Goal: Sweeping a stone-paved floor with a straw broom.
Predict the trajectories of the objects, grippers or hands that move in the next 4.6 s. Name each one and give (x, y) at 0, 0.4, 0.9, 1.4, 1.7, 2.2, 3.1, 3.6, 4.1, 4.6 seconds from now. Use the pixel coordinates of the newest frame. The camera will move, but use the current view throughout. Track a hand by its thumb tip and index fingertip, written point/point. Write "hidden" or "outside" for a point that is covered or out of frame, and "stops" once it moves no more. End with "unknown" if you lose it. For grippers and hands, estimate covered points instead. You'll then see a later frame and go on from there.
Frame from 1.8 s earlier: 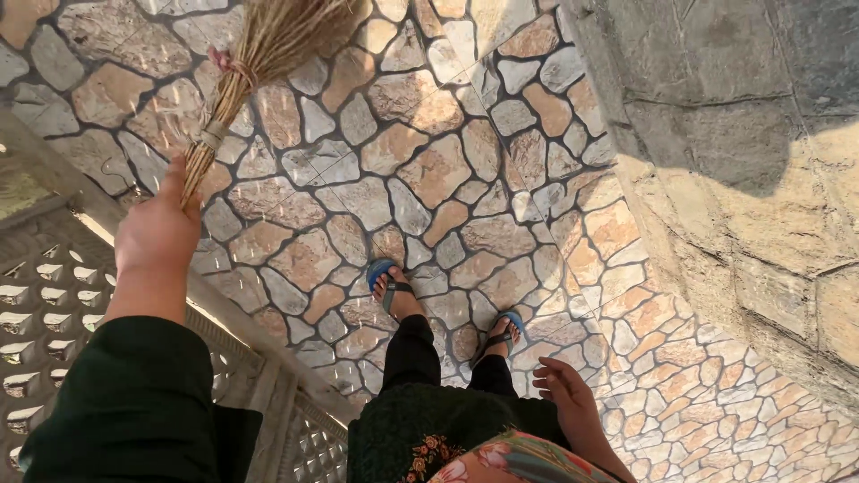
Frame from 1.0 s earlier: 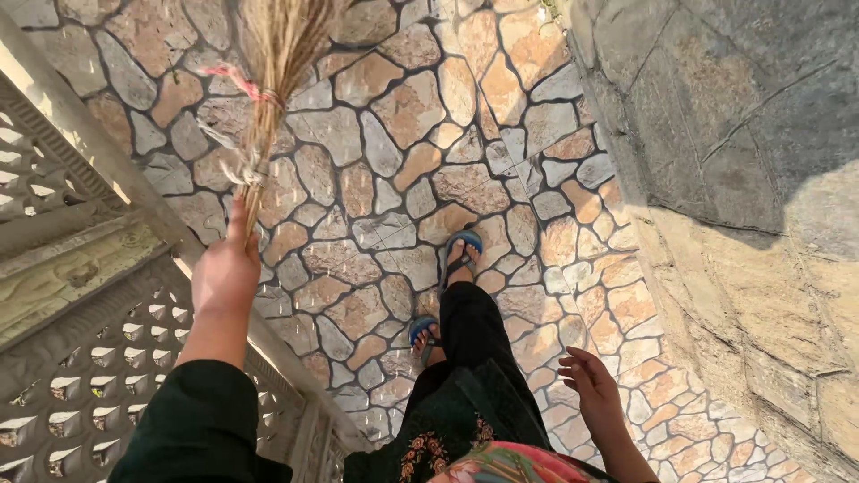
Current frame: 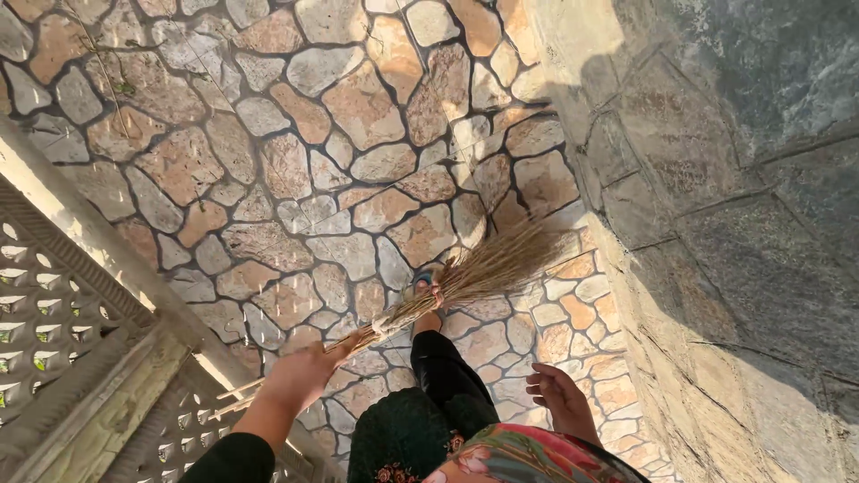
straw broom: (440, 291) (207, 87) (407, 108) (351, 174) (301, 150) (378, 321) (358, 228) (350, 211) (417, 452) (213, 125)
left hand: (322, 366)/(359, 333) (212, 237)/(182, 200) (309, 151)/(323, 120) (318, 277)/(312, 243) (392, 304)/(341, 287) (446, 465)/(431, 448) (504, 449)/(490, 436) (502, 468)/(489, 456) (523, 478)/(511, 467) (533, 478)/(522, 465)
right hand: (545, 383)/(535, 369) (561, 367)/(549, 356) (552, 364)/(541, 352) (538, 347)/(527, 336) (463, 307)/(465, 268) (517, 379)/(503, 353) (513, 250)/(474, 226) (468, 189)/(431, 171) (491, 404)/(455, 415) (367, 154)/(327, 118)

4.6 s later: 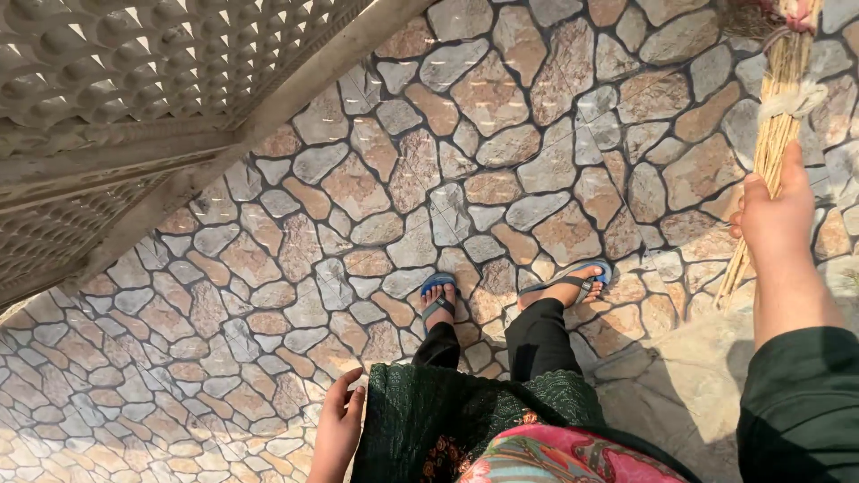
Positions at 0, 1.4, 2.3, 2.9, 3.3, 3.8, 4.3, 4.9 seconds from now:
straw broom: (789, 27) outside (611, 68) outside outside outside outside outside
left hand: (362, 390)/(361, 372) (508, 272)/(502, 253) (562, 70)/(556, 60) (664, 2)/outside outside outside outside outside
right hand: (736, 184)/(770, 142) outside (711, 206)/(682, 163) outside outside outside outside (687, 36)/(669, 54)

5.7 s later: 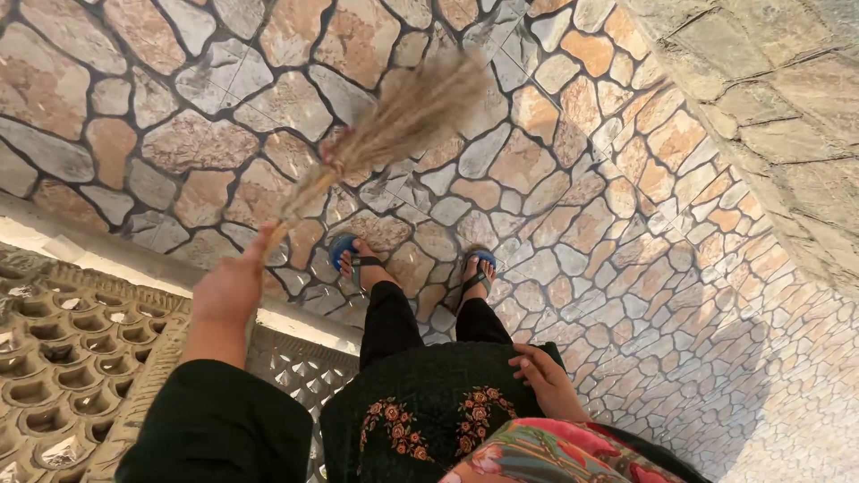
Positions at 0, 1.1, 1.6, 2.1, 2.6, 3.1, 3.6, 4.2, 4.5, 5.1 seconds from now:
straw broom: (338, 160) (454, 175) outside outside (354, 62) outside outside outside outside outside
left hand: (257, 264)/(265, 227) (360, 261)/(386, 225) (59, 142)/outside (236, 34)/outside (259, 204)/(263, 150) outside (124, 83)/(143, 33) outside outside outside
right hand: (525, 361)/(516, 347) (508, 293)/(498, 276) (483, 227)/(473, 213) (521, 193)/(509, 182) (454, 153)/(443, 143) (471, 191)/(463, 183) (407, 142)/(398, 136) (381, 113)/(374, 110) (398, 59)/(391, 59) outside

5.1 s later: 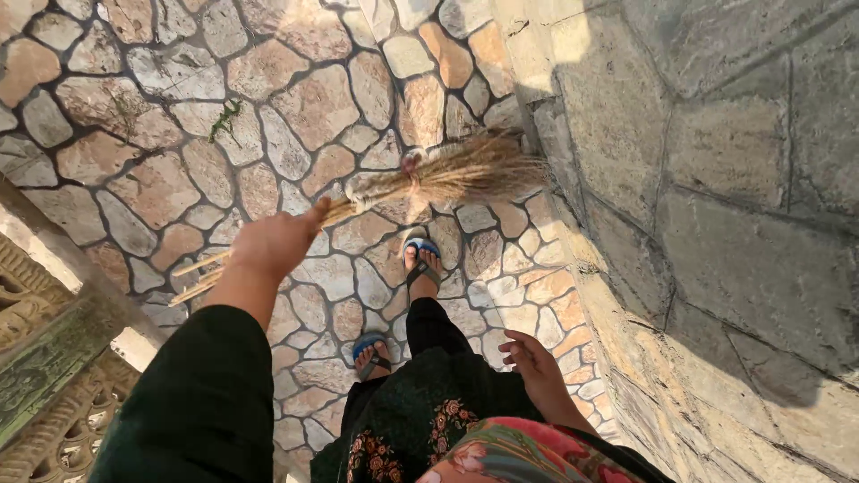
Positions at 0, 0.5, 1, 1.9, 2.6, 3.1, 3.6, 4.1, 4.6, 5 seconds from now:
straw broom: (413, 180) (405, 212) (294, 75) (468, 316) (426, 318) (363, 234) outside (298, 108) (315, 357) outside
left hand: (309, 229)/(328, 198) (312, 293)/(319, 255) (424, 270)/(370, 245) (484, 466)/(466, 448) (458, 413)/(443, 405) (456, 405)/(439, 396) (463, 394)/(446, 384) (411, 404)/(395, 395) (336, 427)/(320, 417) (317, 441)/(305, 427)
right hand: (515, 348)/(505, 336) (539, 313)/(527, 305) (423, 267)/(420, 219) (571, 259)/(536, 284) (520, 259)/(499, 270) (525, 214)/(477, 210) outside (433, 74)/(394, 68) (426, 302)/(392, 318) (220, 48)/(170, 5)

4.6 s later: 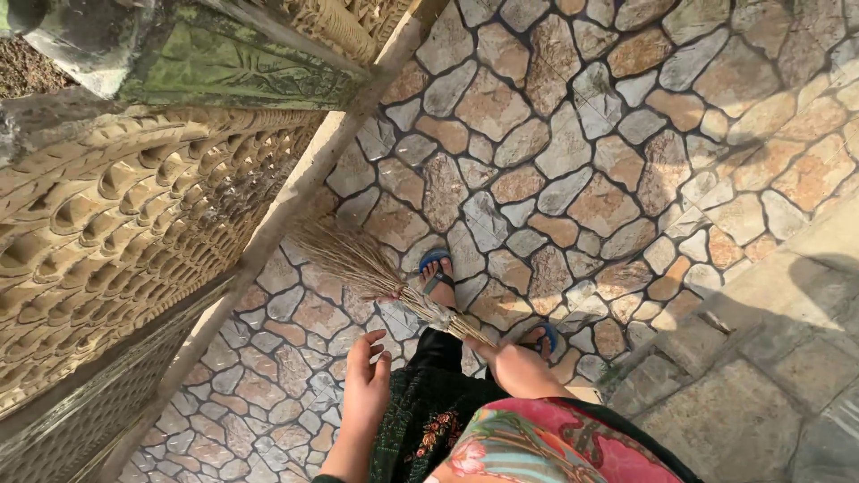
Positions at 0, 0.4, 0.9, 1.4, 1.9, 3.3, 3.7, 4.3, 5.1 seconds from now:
straw broom: (399, 290) (666, 52) (519, 90) (615, 54) outside outside outside (552, 155) (579, 131)
left hand: (387, 353)/(383, 334) (358, 340)/(356, 321) (397, 280)/(395, 265) (486, 229)/(485, 211) (492, 200)/(489, 186) (536, 55)/(538, 42) outside (491, 49)/(499, 48) (543, 14)/(550, 5)
right hand: (505, 362)/(472, 340) (664, 184)/(679, 145) (630, 156)/(590, 136) (691, 185)/(682, 141) outside (777, 9)/outside outside (482, 229)/(482, 233) (466, 229)/(463, 226)

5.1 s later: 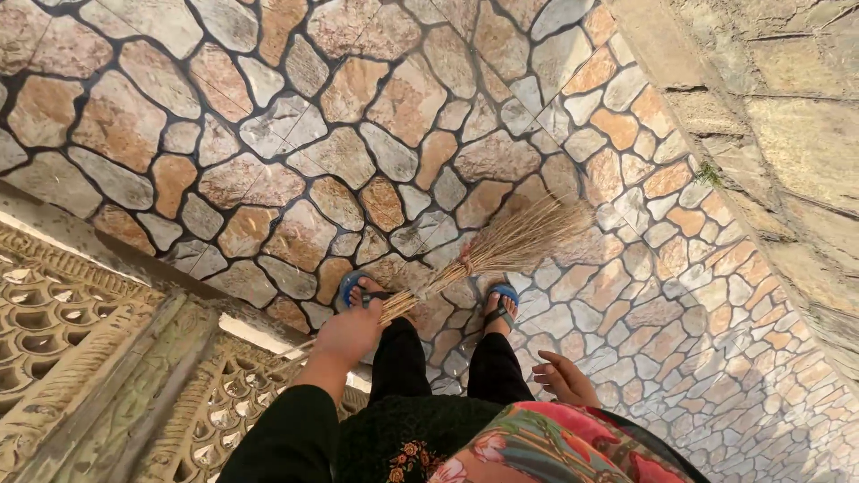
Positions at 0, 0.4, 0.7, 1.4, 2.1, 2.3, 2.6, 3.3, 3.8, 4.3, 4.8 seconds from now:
straw broom: (467, 263) (134, 42) (519, 244) (535, 195) (425, 112) outside outside outside outside (166, 69) outside
left hand: (376, 321)/(363, 304) (183, 204)/(161, 214) (434, 306)/(421, 293) (457, 268)/(438, 257) (317, 200)/(307, 175) outside outside outside outside (23, 180)/(6, 168) outside
right hand: (549, 369)/(541, 356) (559, 360)/(550, 346) (555, 338)/(547, 323) (571, 289)/(560, 279) (530, 227)/(520, 220) (498, 225)/(492, 217) (417, 206)/(414, 200) (387, 192)/(385, 187) (396, 192)/(394, 188) (380, 192)/(379, 184) (395, 70)/(395, 67)

